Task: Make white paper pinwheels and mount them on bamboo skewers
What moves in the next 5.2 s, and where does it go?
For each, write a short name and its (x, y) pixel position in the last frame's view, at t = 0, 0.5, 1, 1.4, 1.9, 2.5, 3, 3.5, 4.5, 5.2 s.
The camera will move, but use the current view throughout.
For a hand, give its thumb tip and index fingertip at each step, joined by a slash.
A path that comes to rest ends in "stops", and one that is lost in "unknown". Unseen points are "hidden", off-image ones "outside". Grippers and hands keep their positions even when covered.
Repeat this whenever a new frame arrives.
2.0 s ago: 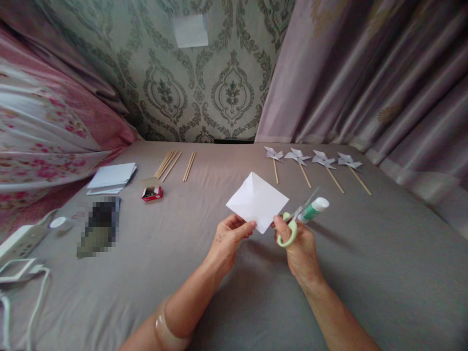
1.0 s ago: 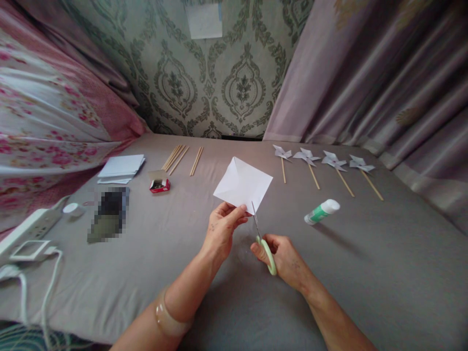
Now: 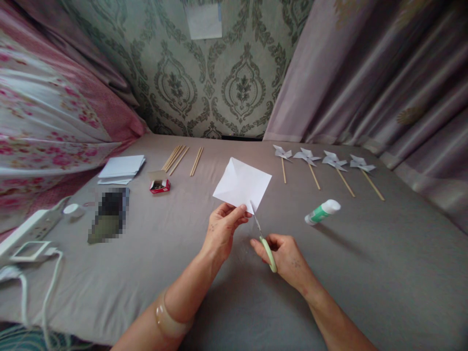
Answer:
white paper square: (242, 185) (249, 189) (250, 189) (250, 189) (250, 190) (241, 185) (264, 213) (271, 208) (246, 187) (244, 187)
green-handled scissors: (263, 238) (265, 238) (265, 237) (264, 237) (265, 236) (279, 228) (299, 222) (301, 222) (262, 243) (261, 240)
left hand: (249, 205)/(243, 211) (255, 211)/(250, 213) (255, 211)/(250, 214) (254, 210)/(250, 213) (255, 210)/(249, 214) (240, 205)/(238, 208) (246, 217)/(247, 215) (257, 213)/(254, 210) (250, 209)/(244, 211) (249, 206)/(243, 210)
right hand: (250, 241)/(265, 257) (251, 242)/(265, 254) (251, 242)/(267, 256) (251, 241)/(267, 255) (252, 240)/(267, 254) (265, 225)/(264, 240) (282, 220)/(289, 234) (280, 222)/(278, 221) (248, 248)/(260, 257) (246, 248)/(262, 257)

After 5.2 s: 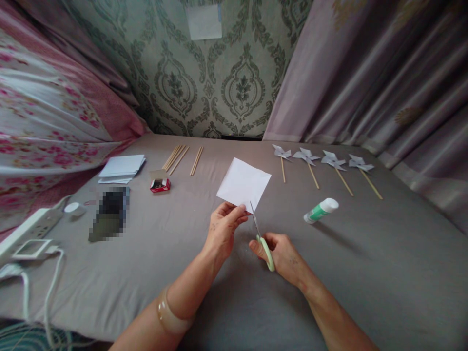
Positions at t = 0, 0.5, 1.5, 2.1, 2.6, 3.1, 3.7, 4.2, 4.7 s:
white paper square: (244, 185) (242, 185) (250, 188) (251, 189) (250, 189) (248, 191) (245, 201) (256, 203) (256, 203)
green-handled scissors: (260, 238) (261, 236) (265, 235) (265, 235) (265, 233) (263, 235) (347, 280) (400, 269) (406, 266)
left hand: (249, 205)/(243, 209) (248, 205)/(242, 208) (256, 210)/(250, 212) (255, 210)/(250, 212) (255, 211)/(250, 212) (253, 210)/(247, 211) (256, 213)/(250, 215) (298, 251)/(287, 251) (301, 271)/(290, 262)
right hand: (246, 246)/(261, 255) (247, 243)/(263, 254) (251, 237)/(262, 250) (252, 239)/(265, 252) (253, 237)/(267, 252) (251, 238)/(264, 252) (327, 281)/(355, 305) (382, 278)/(420, 296) (378, 268)/(406, 287)

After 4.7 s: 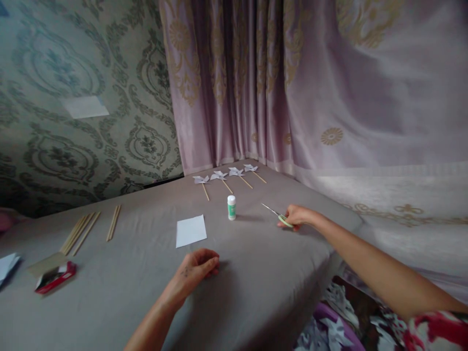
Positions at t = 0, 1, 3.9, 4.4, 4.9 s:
left hand: (224, 259)/(221, 260) (238, 289)/(227, 276) (221, 263)/(227, 251) (188, 247)/(192, 235) unknown
right hand: (277, 227)/(289, 228) (263, 213)/(272, 225) (186, 318)/(173, 270) (227, 260)/(223, 260) (254, 228)/(257, 231)

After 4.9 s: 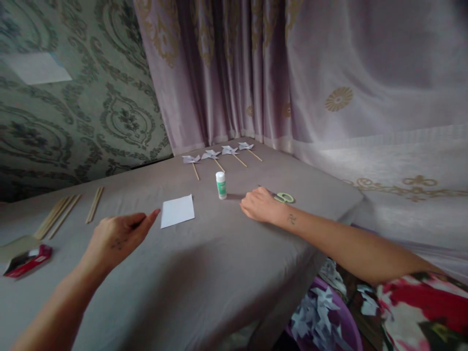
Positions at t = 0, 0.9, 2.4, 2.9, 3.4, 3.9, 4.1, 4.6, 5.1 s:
green and white glue stick: (221, 185) (221, 185) (60, 243) (61, 244) (61, 244) (61, 244) (61, 244) (58, 244) (65, 228)
right hand: (243, 205)/(247, 209) (237, 186)/(239, 186) (237, 189)/(240, 188) (197, 224)/(191, 217) (198, 230)/(194, 227) (198, 213)/(188, 214) (194, 207)/(192, 209) (205, 197)/(205, 197) (203, 197)/(200, 199)

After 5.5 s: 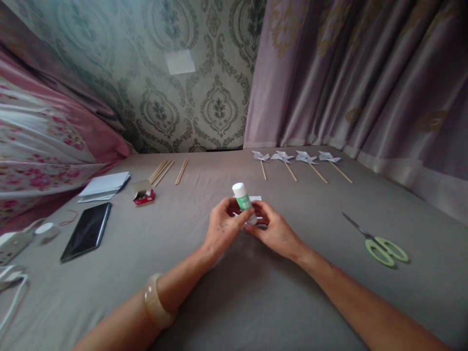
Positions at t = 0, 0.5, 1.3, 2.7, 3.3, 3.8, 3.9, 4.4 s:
green and white glue stick: (244, 202) (268, 190) (256, 190) (246, 198) stops
left hand: (252, 209)/(245, 206) (254, 228)/(251, 221) (257, 233)/(248, 232) stops
right hand: (245, 225)/(246, 205) (271, 195)/(270, 192) (252, 187)/(256, 184) (244, 203)/(241, 195) (242, 198)/(244, 192) (241, 194)/(249, 190) (239, 196)/(246, 190) (244, 199)/(242, 194)

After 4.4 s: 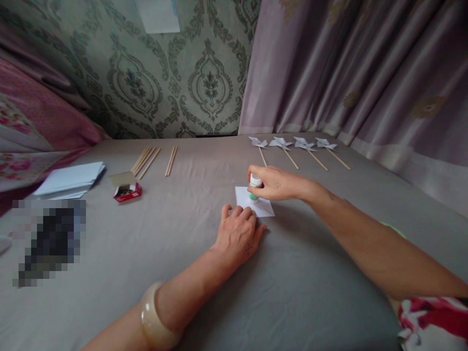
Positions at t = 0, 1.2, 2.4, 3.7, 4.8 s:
green and white glue stick: (254, 187) (258, 184) (263, 177) (254, 187) (273, 168)
left hand: (266, 225)/(255, 224) (267, 225)/(258, 221) stops
right hand: (251, 190)/(248, 184) (258, 187)/(252, 178) (260, 175)/(261, 167) (252, 189)/(248, 180) (271, 164)/(273, 161)

